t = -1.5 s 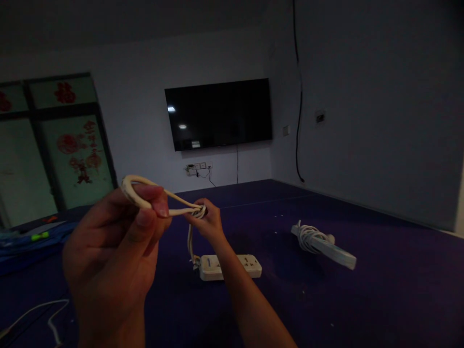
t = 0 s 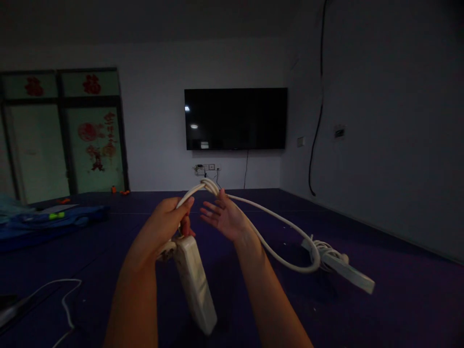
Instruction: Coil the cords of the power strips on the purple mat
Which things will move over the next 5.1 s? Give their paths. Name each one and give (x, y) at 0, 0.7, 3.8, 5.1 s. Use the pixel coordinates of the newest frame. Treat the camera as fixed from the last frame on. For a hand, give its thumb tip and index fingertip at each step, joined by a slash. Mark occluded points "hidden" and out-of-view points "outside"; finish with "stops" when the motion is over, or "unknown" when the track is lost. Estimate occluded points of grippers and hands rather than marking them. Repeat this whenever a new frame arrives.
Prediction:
cream power strip with cord: (196, 283) (116, 265) (145, 243) (207, 269)
left hand: (196, 200)/(191, 220) (125, 204)/(124, 226) (155, 233)/(152, 209) (210, 247)/(220, 219)
right hand: (220, 191)/(211, 197) (106, 318)/(122, 269) (188, 268)/(188, 252) (256, 181)/(252, 188)

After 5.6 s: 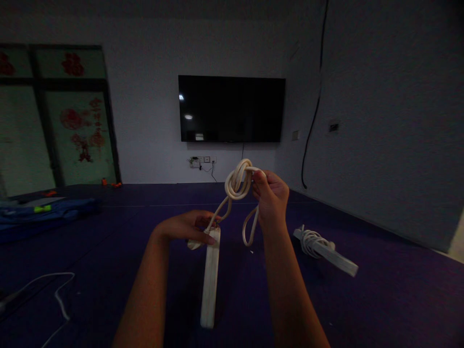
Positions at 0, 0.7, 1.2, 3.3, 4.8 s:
cream power strip with cord: (211, 276) (201, 270) (194, 267) (224, 283) (215, 290)
left hand: (214, 245)/(225, 223) (212, 180)/(209, 194) (185, 181)/(181, 170) unknown
right hand: (256, 171)/(250, 179) (224, 186)/(226, 182) (221, 209)/(208, 207) (215, 196)/(218, 203) (214, 193)/(235, 153)

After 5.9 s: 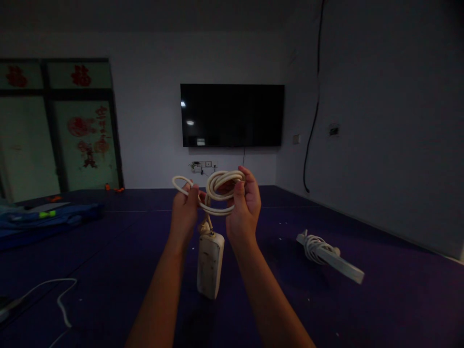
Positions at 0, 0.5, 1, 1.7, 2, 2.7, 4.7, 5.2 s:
cream power strip with cord: (210, 265) (223, 258) (224, 262) (229, 260) (227, 262) (229, 264) (214, 263) (218, 262)
left hand: (201, 185)/(202, 190) (218, 197)/(224, 194) unknown
right hand: (238, 182)/(239, 170) (231, 181)/(225, 170) (228, 183)/(220, 172) (234, 179)/(230, 170) (232, 181)/(227, 173) (234, 179)/(230, 172) (209, 201)/(207, 203) (212, 199)/(210, 198)

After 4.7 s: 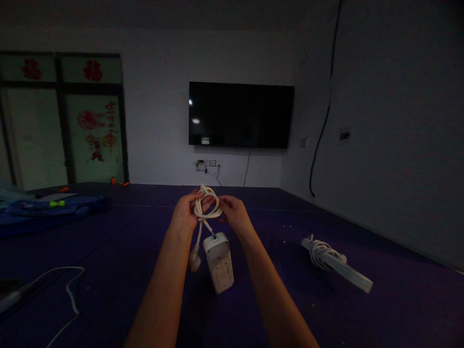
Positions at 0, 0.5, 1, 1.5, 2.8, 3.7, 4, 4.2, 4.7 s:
cream power strip with cord: (219, 262) (225, 260) (221, 273) (235, 273) (223, 282) (206, 273) (226, 284) (230, 284) (221, 267)
left hand: (205, 196)/(201, 188) (215, 191)/(208, 183) (212, 189)/(199, 178) (232, 224)/(228, 184) (237, 238)/(242, 205) (233, 241)/(242, 222) (229, 230)/(241, 207) (236, 222)/(247, 206) (237, 214)/(242, 211)
right hand: (215, 200)/(213, 201) (219, 197)/(217, 197) (234, 189)/(230, 194) (238, 187)/(234, 190) (252, 178)/(249, 182) (273, 174)/(270, 177) (262, 181)/(262, 171) (256, 181)/(250, 179) (274, 176)/(270, 179)

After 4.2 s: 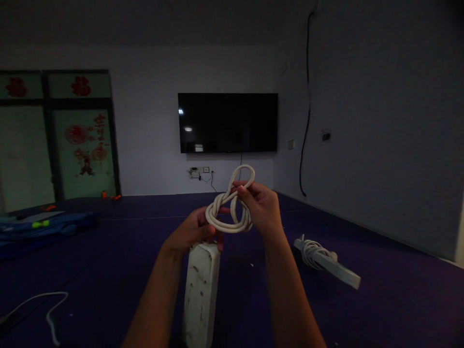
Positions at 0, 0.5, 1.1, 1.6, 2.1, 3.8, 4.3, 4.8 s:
cream power strip with cord: (201, 293) (193, 277) (229, 257) (220, 257) (175, 270) (98, 297) stops
left hand: (218, 230)/(232, 212) (221, 221)/(227, 217) (223, 245)/(226, 217) (217, 236)/(218, 214) (189, 226)/(184, 224) (125, 217)/(127, 221) (169, 181)/(169, 194) (164, 181)/(158, 210)
right hand: (237, 187)/(233, 186) (254, 181)/(251, 184) (266, 183)/(262, 188) (258, 189)/(253, 198) (250, 195)/(263, 199) (279, 202)/(282, 196) (280, 187)/(268, 182) (348, 181)/(308, 177)

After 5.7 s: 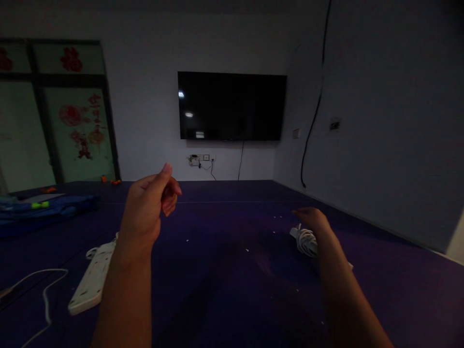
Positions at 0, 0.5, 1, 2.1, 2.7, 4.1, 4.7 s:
white power strip with gray cord: (317, 247) (319, 250) hidden (224, 263) (210, 260) (215, 269) (208, 270)
left hand: (175, 162)/(179, 191) (180, 165)/(182, 191) (183, 168)/(187, 191) (223, 277)/(225, 265) (220, 277)/(213, 264) (206, 257)/(214, 277) (203, 255)/(223, 270)
right hand: (293, 213)/(295, 213) (290, 225)/(296, 222) unknown

